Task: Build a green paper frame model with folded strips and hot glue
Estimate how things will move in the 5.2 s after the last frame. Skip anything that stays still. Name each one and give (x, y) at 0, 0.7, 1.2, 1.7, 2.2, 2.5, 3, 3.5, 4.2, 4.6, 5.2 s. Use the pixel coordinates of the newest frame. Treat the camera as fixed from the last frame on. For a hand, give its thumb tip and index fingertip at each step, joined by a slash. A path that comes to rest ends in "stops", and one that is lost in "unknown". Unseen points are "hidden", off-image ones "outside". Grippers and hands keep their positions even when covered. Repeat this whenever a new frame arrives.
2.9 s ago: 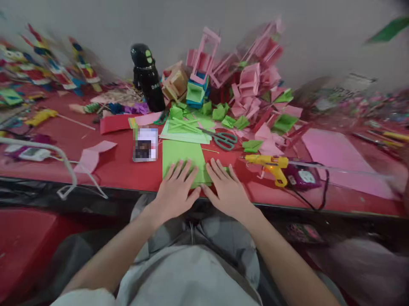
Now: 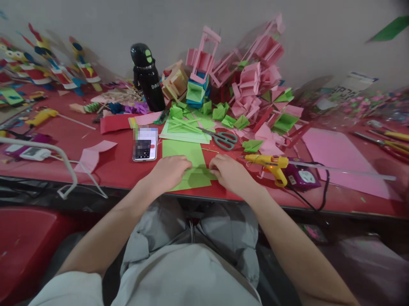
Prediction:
left hand: (183, 169)/(188, 172) (184, 174)/(190, 176) (187, 175)/(188, 173) (191, 177)/(196, 171) (199, 179)/(201, 169) (200, 181)/(200, 169) (201, 184)/(200, 163) (202, 177)/(202, 153) (201, 180)/(202, 150) (198, 186)/(202, 149) (199, 187)/(201, 152)
right hand: (214, 170)/(211, 171) (216, 174)/(210, 177) (215, 169)/(210, 170) (215, 161)/(211, 162) (202, 156)/(197, 153) (199, 157)/(197, 158) (206, 160)/(200, 157) (204, 162)/(198, 156) (201, 165)/(198, 154) (202, 164)/(198, 154) (201, 163)/(197, 161)

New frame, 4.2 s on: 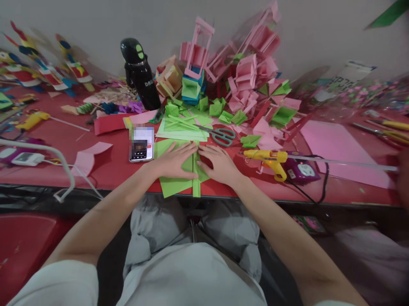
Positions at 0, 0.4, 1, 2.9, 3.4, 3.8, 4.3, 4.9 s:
yellow hot glue gun: (270, 161) (270, 161) (270, 161) (267, 145) (217, 134) stops
left hand: (199, 179)/(199, 148) (197, 185)/(199, 147) (198, 186)/(198, 150) (200, 188)/(198, 148) unknown
right hand: (198, 163)/(196, 153) (200, 162)/(196, 152) (199, 161)/(195, 160) (261, 160)/(264, 153) (217, 146)/(223, 137) (219, 147)/(223, 137) (221, 147)/(225, 139) (217, 146)/(226, 140)

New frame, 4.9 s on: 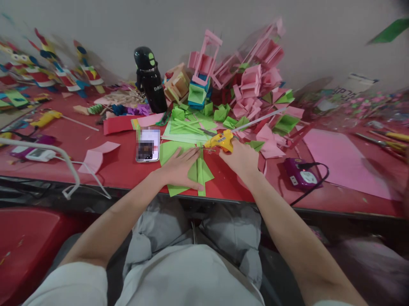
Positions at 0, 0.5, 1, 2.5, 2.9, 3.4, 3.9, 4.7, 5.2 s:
yellow hot glue gun: (220, 141) (221, 143) (221, 146) (227, 161) (228, 166) (229, 171) (232, 179) (244, 186) (270, 164)
right hand: (220, 150)/(229, 145) (227, 154)/(230, 148) (229, 158)/(231, 152) (234, 172)/(236, 164) (237, 176)/(238, 169) (233, 180)/(238, 171) (238, 188)/(240, 184) (236, 197)/(254, 198) (262, 168)/(269, 169)

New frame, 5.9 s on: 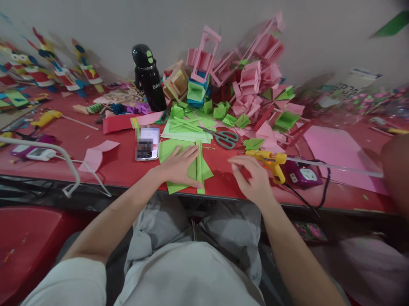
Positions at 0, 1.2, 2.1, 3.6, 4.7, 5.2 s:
left hand: (202, 186)/(202, 149) (201, 186)/(204, 148) (195, 186)/(195, 159) (178, 165)/(179, 172) (195, 189)/(195, 173) (201, 191)/(200, 174)
right hand: (235, 167)/(228, 164) (202, 142)/(195, 142) (204, 132)/(203, 130) (221, 169)/(217, 172) (216, 187)/(209, 173) (212, 187)/(206, 173)

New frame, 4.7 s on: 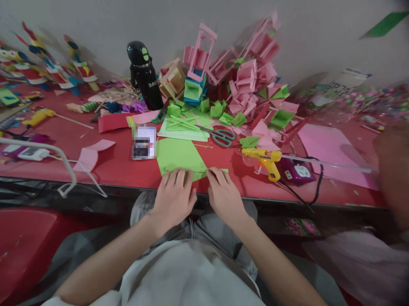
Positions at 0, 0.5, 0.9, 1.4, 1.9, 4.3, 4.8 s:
folded green paper strip: (197, 170) (198, 169) (197, 169) (198, 169) (197, 169) (193, 170) (183, 168)
green paper sheet: (180, 158) (180, 158) (180, 158) (180, 158) (180, 158) (192, 139) (208, 170)
left hand: (192, 187)/(192, 171) (198, 189)/(197, 173) (197, 190)/(199, 171) (201, 189)/(200, 171) (201, 189)/(204, 172) (159, 168)/(164, 157) (179, 167)/(183, 146)
right hand: (212, 185)/(206, 171) (209, 185)/(203, 171) (205, 185)/(203, 171) (213, 183)/(205, 171) (224, 182)/(217, 172) (220, 174)/(215, 164) (224, 154)/(219, 149)

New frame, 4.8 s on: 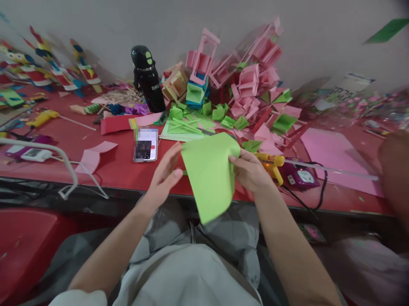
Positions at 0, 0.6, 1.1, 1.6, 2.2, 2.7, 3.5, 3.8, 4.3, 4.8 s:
green paper sheet: (210, 174) (205, 181) (202, 174) (204, 178) (202, 181) (201, 184) (203, 194) (208, 196) (212, 208) (211, 199)
left hand: (181, 171)/(185, 150) (183, 163)/(181, 161) (182, 156)/(181, 154) (181, 162)/(183, 159) (182, 163)/(182, 154) (182, 165)/(181, 158) unknown
right hand: (226, 158)/(221, 154) (219, 166)/(220, 165) (227, 161)/(226, 160) (229, 164)/(226, 159) (225, 164)/(224, 161) (229, 164)/(228, 162) (223, 170)/(221, 167) (220, 170)/(216, 160) (213, 177)/(213, 167) (210, 167)/(211, 167)

